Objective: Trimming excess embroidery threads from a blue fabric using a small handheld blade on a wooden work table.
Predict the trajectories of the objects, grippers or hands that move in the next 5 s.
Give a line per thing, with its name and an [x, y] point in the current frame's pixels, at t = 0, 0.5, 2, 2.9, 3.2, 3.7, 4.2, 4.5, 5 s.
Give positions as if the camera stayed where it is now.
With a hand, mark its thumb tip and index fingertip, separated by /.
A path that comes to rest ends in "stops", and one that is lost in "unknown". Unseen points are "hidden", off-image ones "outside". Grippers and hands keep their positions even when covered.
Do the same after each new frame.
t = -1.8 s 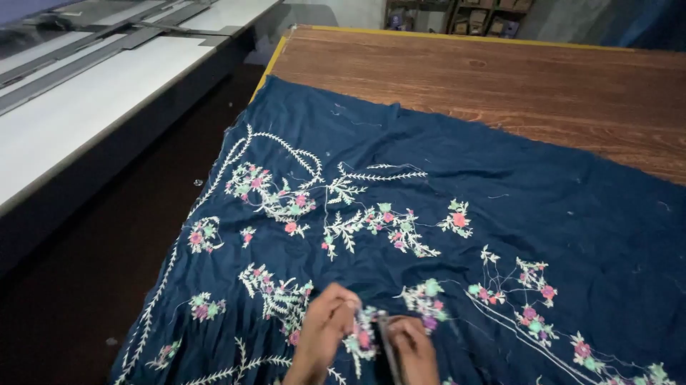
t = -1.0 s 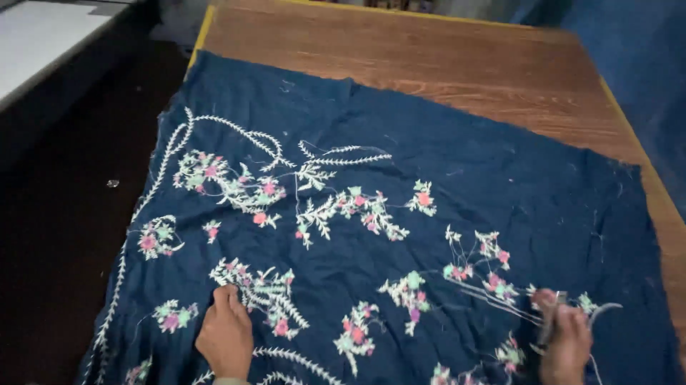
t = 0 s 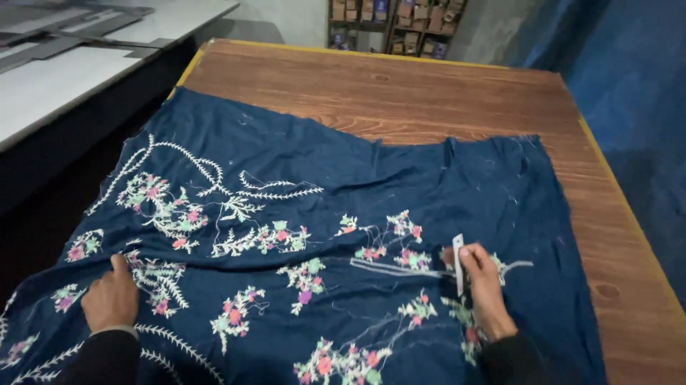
blue embroidered fabric: [300, 248] [314, 243] stops
small metal blade: [459, 263] [400, 259] [396, 257] [395, 255] [396, 255] [396, 254] [413, 261] [413, 319] [406, 322]
left hand: [122, 271]/[119, 265] [369, 335]/[361, 329] [397, 328]/[389, 326] [394, 311]/[387, 326] [398, 322]/[394, 326] [391, 323]/[387, 318] [388, 315]/[388, 324] [387, 327]/[387, 334] [388, 326]/[391, 331]
right hand: [460, 248]/[454, 258] [397, 245]/[396, 256] [393, 243]/[390, 253] [392, 242]/[388, 251] [393, 241]/[387, 248] [393, 241]/[388, 249] [413, 248]/[407, 259] [405, 299]/[408, 315] [397, 307]/[405, 323]

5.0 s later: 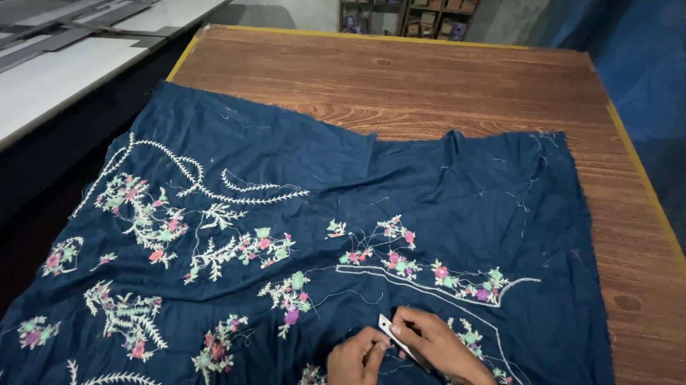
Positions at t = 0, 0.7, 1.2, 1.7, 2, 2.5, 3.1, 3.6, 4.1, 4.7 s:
small metal blade: [399, 339] [411, 342] [407, 342] [466, 338] [489, 377] outside outside outside outside outside
left hand: [381, 341]/[384, 345] [378, 351]/[375, 348] [385, 337]/[389, 353] [371, 342]/[374, 362] [364, 335]/[369, 356] [379, 379]/[371, 377] [373, 337]/[377, 359] [362, 331]/[369, 349] [351, 327]/[357, 342] [329, 322]/[339, 326]
right hand: [390, 321]/[398, 339] [398, 324]/[403, 337] [396, 325]/[404, 341] [453, 319]/[445, 323] [494, 369]/outside outside outside outside outside unknown

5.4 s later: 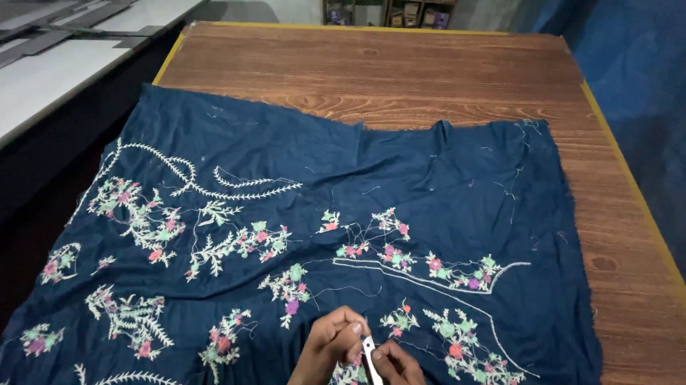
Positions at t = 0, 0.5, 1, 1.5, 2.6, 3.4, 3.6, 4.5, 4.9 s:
small metal blade: [372, 359] [371, 362] [364, 365] [363, 360] hidden hidden [425, 356] [455, 283] [454, 279]
left hand: [361, 319]/[366, 333] [354, 311]/[358, 322] [365, 326]/[370, 334] [363, 323]/[365, 332] [320, 300]/[325, 311] [317, 272]/[325, 279] [349, 313]/[344, 340] [418, 334]/[414, 328] [414, 334]/[417, 335]

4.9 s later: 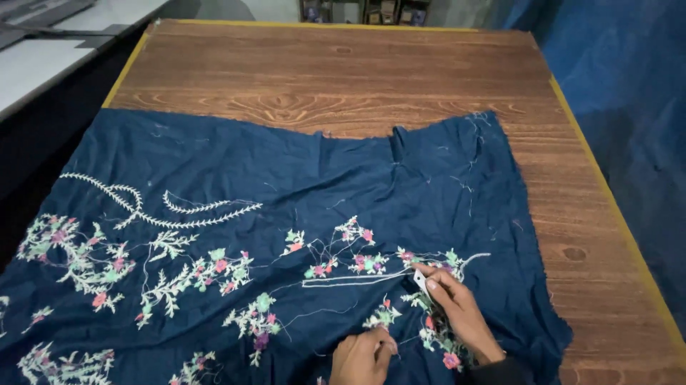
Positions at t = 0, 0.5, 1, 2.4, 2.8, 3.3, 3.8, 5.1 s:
blue embroidered fabric: [259, 268] [258, 271] [258, 271] [258, 271] [258, 271] [258, 271] [260, 271] [271, 253]
small metal blade: [426, 289] [421, 360] [422, 360] [358, 384] [399, 361] [452, 331] [457, 260] [450, 234]
left hand: [389, 348]/[393, 349] [391, 344]/[393, 361] [386, 341]/[391, 359] [377, 334]/[384, 348] [388, 337]/[394, 352] [357, 290]/[361, 300] [425, 274]/[423, 276] [425, 267]/[425, 268]
right hand: [433, 285]/[433, 291] [428, 354]/[426, 368] [426, 354]/[422, 366] [370, 362]/[365, 365] [374, 365]/[362, 366] [456, 317]/[447, 334] [463, 257]/[458, 269] [453, 227]/[452, 243]

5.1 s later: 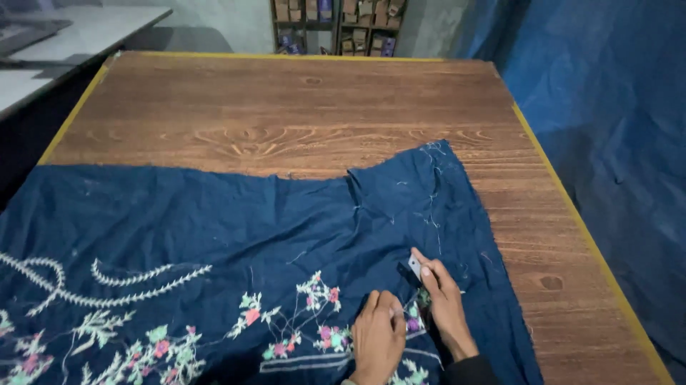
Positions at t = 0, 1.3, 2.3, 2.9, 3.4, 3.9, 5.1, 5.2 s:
blue embroidered fabric: [220, 321] [233, 311] [233, 311] [233, 311] [233, 311] [233, 311] [221, 333] [217, 331]
small metal blade: [419, 273] [417, 295] [401, 323] [386, 319] [372, 331] [364, 321] [411, 341] [406, 339]
left hand: [397, 310]/[397, 311] [407, 300]/[415, 307] [391, 294]/[400, 299] [359, 284]/[366, 288] [354, 285]/[363, 288] [351, 286]/[360, 289] [277, 331]/[280, 325] [265, 334]/[266, 322]
right hand: [421, 265]/[422, 282] [422, 298]/[416, 307] [409, 321]/[407, 332] [388, 317]/[382, 324] [376, 325]/[378, 336] [367, 314]/[367, 322] [414, 334]/[411, 337] [406, 331]/[404, 336]

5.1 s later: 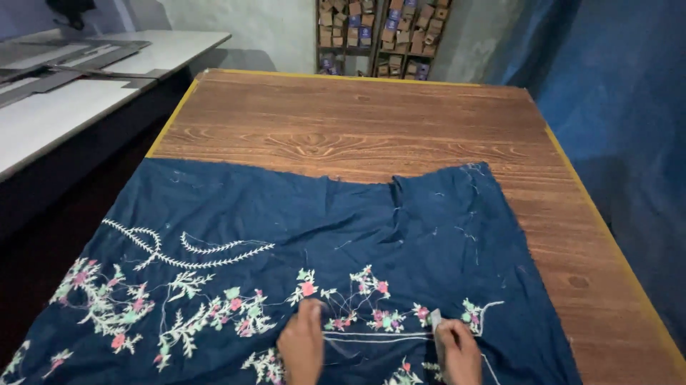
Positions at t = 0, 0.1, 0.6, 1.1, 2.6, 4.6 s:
blue embroidered fabric: [279, 302] [275, 300] [282, 285] [302, 280] [311, 270] [304, 281]
small metal blade: [438, 332] [435, 327] [390, 263] [388, 273] [370, 303] [350, 332]
left hand: [320, 310]/[322, 306] [308, 313]/[308, 304] [320, 327]/[328, 327] [357, 314]/[356, 322] [360, 303]/[358, 313] [337, 288]/[342, 299]
right hand: [442, 325]/[439, 329] [435, 320]/[432, 325] [391, 259]/[391, 273] [392, 268]/[390, 281] [369, 286]/[370, 300] [354, 334]/[346, 345]

